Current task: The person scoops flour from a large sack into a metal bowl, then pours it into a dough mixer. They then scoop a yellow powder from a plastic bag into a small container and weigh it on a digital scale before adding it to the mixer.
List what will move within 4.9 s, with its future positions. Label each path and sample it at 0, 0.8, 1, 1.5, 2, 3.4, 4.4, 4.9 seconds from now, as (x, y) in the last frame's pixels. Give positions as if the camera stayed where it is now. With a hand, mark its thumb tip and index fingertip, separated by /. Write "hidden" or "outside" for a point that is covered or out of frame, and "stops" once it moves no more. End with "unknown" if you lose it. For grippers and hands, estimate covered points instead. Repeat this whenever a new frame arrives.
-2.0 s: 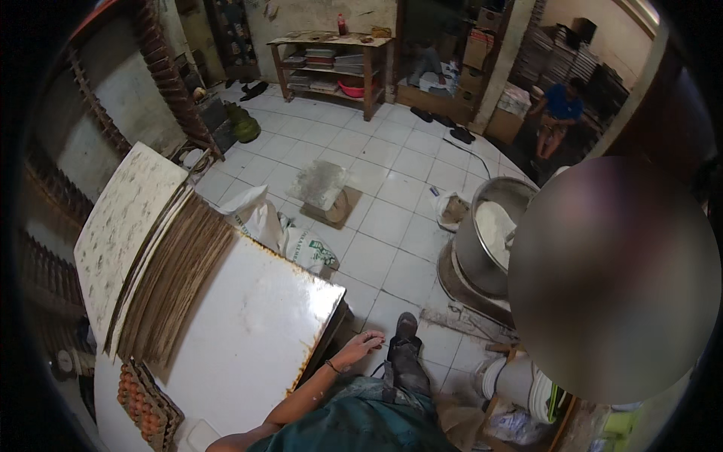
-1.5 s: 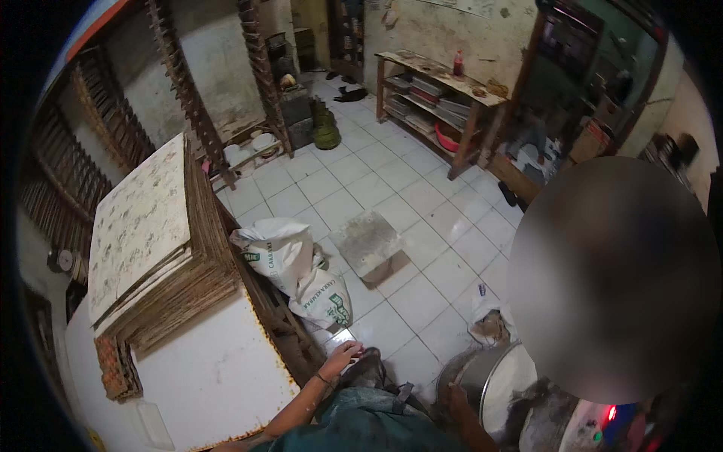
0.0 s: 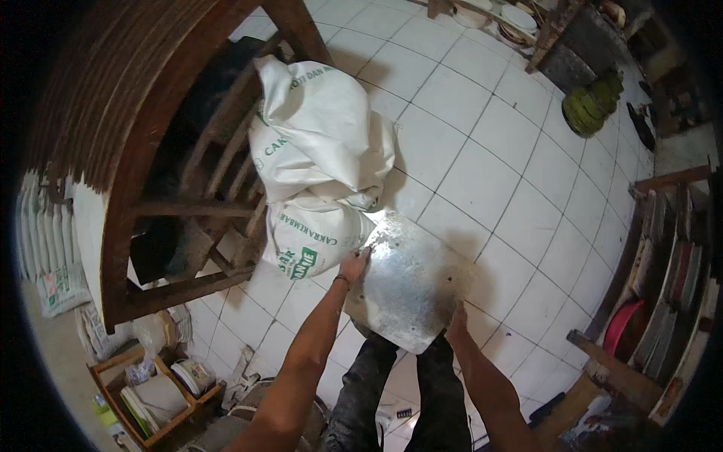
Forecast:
metal platform scale: (409, 282) (287, 421) (256, 442) (173, 440) (105, 378) (94, 247) (143, 251) (136, 250)
left hand: (370, 251)/(363, 256) outside/(283, 451) outside outside (126, 414)/(128, 407) (93, 272)/(97, 271) (141, 274)/(149, 278) (127, 281)/(131, 282)
right hand: (457, 299)/(449, 298) (361, 406)/(369, 384) (295, 421)/(307, 394) (159, 408)/(170, 402) (92, 340)/(101, 334) (98, 222)/(101, 223) (143, 227)/(152, 228) (124, 199)/(136, 198)

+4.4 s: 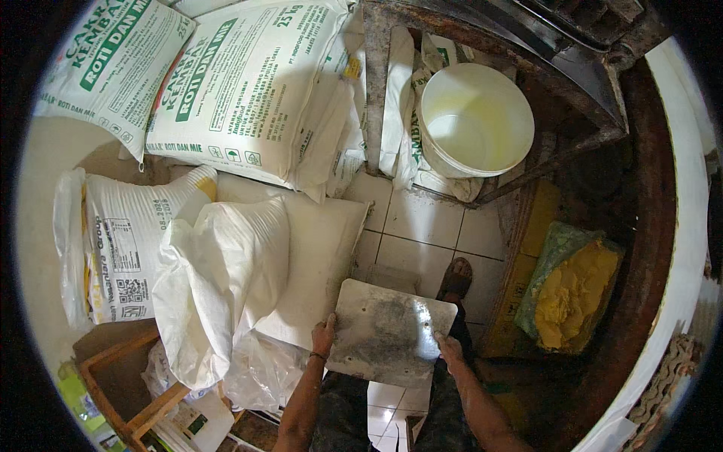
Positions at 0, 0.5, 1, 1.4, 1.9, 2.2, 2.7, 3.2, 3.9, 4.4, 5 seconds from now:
metal platform scale: (390, 333) (388, 333) (388, 333) (388, 333) (388, 333) (388, 333) (388, 333) (388, 333) (385, 333) (390, 314) (438, 200)
empty stained white bucket: (476, 122) (476, 122) (473, 124) (467, 192) (479, 296) (212, 110) outside (183, 3) stops
left hand: (332, 315)/(333, 325) (313, 336)/(313, 332) (289, 395)/(294, 393) (286, 379)/(292, 376) (257, 379)/(265, 374) (253, 395)/(261, 389) (268, 407)/(276, 403) (313, 375)/(319, 369) (344, 320)/(336, 318) (324, 293)/(328, 295) (376, 169)/(374, 167)
right hand: (437, 332)/(437, 339) (484, 259)/(476, 262) (473, 172)/(468, 174) (487, 266)/(486, 251) (506, 418)/(499, 370) (348, 323)/(320, 279) outside/(199, 4) (408, 273)/(417, 267) (433, 337)/(433, 337) (464, 316)/(454, 312) (511, 217)/(500, 221)

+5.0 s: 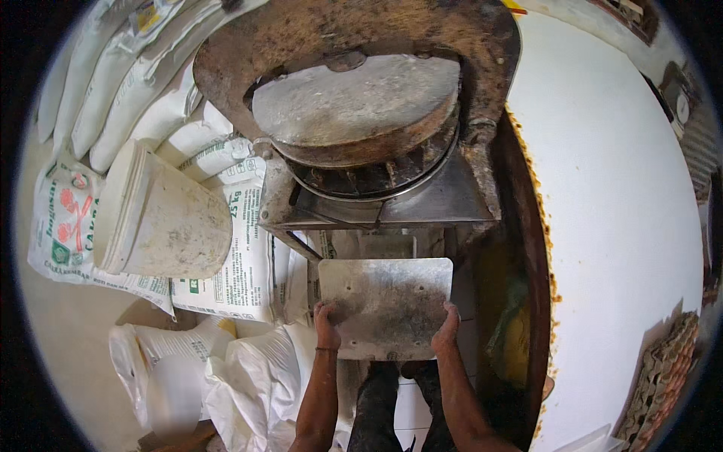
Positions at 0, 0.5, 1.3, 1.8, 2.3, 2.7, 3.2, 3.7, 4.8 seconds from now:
metal platform scale: (385, 308) (393, 283) (385, 264) (392, 258) (400, 255) (401, 235) (391, 252) stops
left hand: (330, 305)/(330, 302) (353, 287)/(349, 283) (356, 262)/(349, 265) (360, 255)/(352, 259) (369, 235)/(369, 243) (385, 236)/(376, 231) (375, 299)/(370, 295) (320, 379)/(323, 376) outside
right hand: (447, 302)/(448, 302) (457, 275)/(451, 273) (463, 250)/(459, 246) (466, 235)/(461, 233) (461, 219)/(456, 221) (443, 209)/(442, 212) (433, 308)/(439, 295) (434, 381)/(440, 372) outside

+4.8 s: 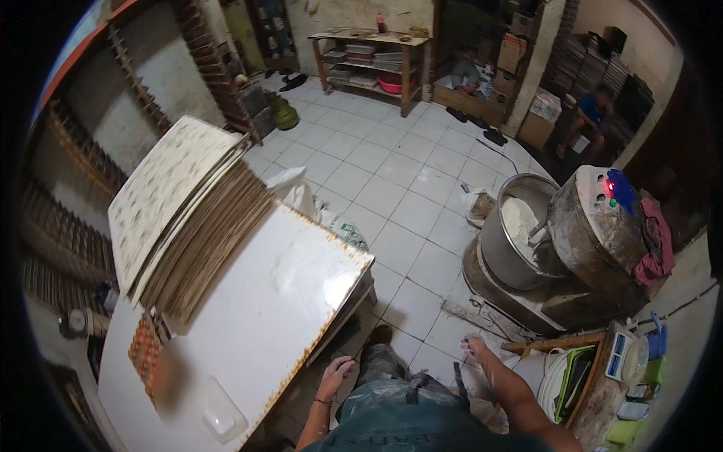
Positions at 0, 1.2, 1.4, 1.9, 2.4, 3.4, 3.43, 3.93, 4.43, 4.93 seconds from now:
metal spoon: hidden (621, 451) (621, 451) (621, 451) (621, 451) (621, 448) (622, 447) (639, 421) (642, 406) (640, 410)
left hand: (349, 363)/(351, 359) (548, 335)/(552, 335) (589, 355)/(601, 351) (598, 328)/(607, 318) (595, 339)/(606, 333) (607, 318)/(608, 307) stops
right hand: (465, 336)/(463, 337) (591, 402)/(589, 403) (604, 388)/(604, 393) (591, 364)/(600, 367) (587, 356)/(599, 360) outside outside (626, 438)/(629, 434) (633, 417)/(633, 416) unknown

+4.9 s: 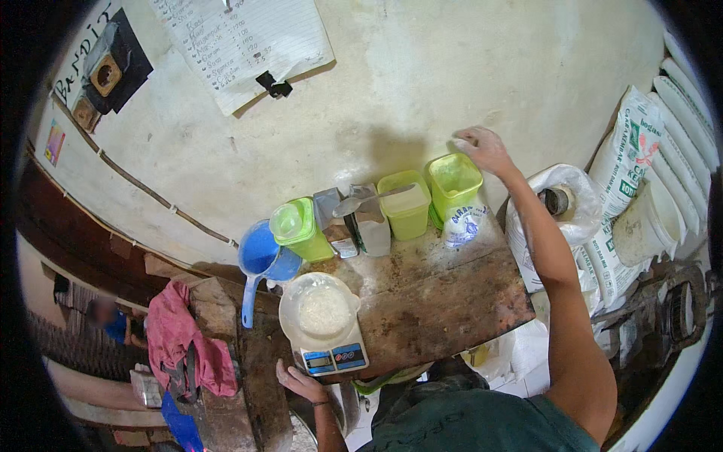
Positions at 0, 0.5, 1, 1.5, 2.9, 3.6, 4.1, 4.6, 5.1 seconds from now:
open lime-green plastic container: (454, 184) (462, 174) (570, 326) (458, 439) (436, 373) (443, 378) stops
left hand: (291, 368)/(282, 362) (289, 367)/(277, 361) (367, 425)/(332, 411) outside/(440, 423) (440, 378)/(427, 370) (435, 382)/(419, 375) stops
right hand: (453, 147)/(458, 140) (487, 155)/(478, 159) (597, 313)/(592, 304) (474, 430)/(474, 427) (469, 358)/(467, 350) (471, 362)/(472, 359) (470, 360)/(469, 355) (477, 343)/(476, 338) (474, 355)/(474, 351)

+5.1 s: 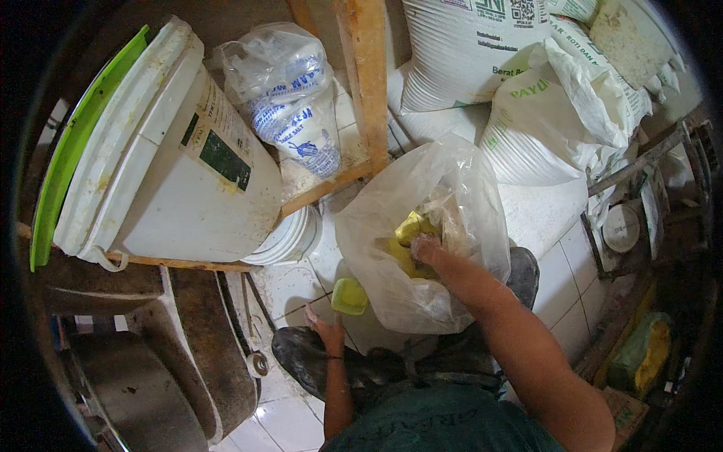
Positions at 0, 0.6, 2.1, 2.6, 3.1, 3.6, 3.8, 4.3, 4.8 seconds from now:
open lime-green plastic container: (350, 297) (350, 297) (350, 297) (350, 297) (350, 297) (350, 297) (350, 298) (340, 292) (322, 283)
metal scoop: (412, 228) (411, 232) (408, 243) (402, 270) (403, 265) (421, 243) (433, 239) (439, 233) (439, 240)
left hand: (341, 312)/(308, 304) (342, 312)/(308, 305) (390, 330)/(381, 319) (392, 307)/(391, 307) (383, 317)/(385, 310) (368, 326)/(350, 316) (357, 315)/(328, 300) (368, 297)/(337, 286) (346, 287)/(305, 281)
right hand: (415, 254)/(414, 248) (409, 259)/(416, 252) (414, 240)/(412, 236) (404, 262)/(399, 254) (406, 248)/(397, 238) (433, 220)/(434, 212) (440, 216)/(441, 207) (467, 213)/(473, 205) (470, 223)/(478, 217)

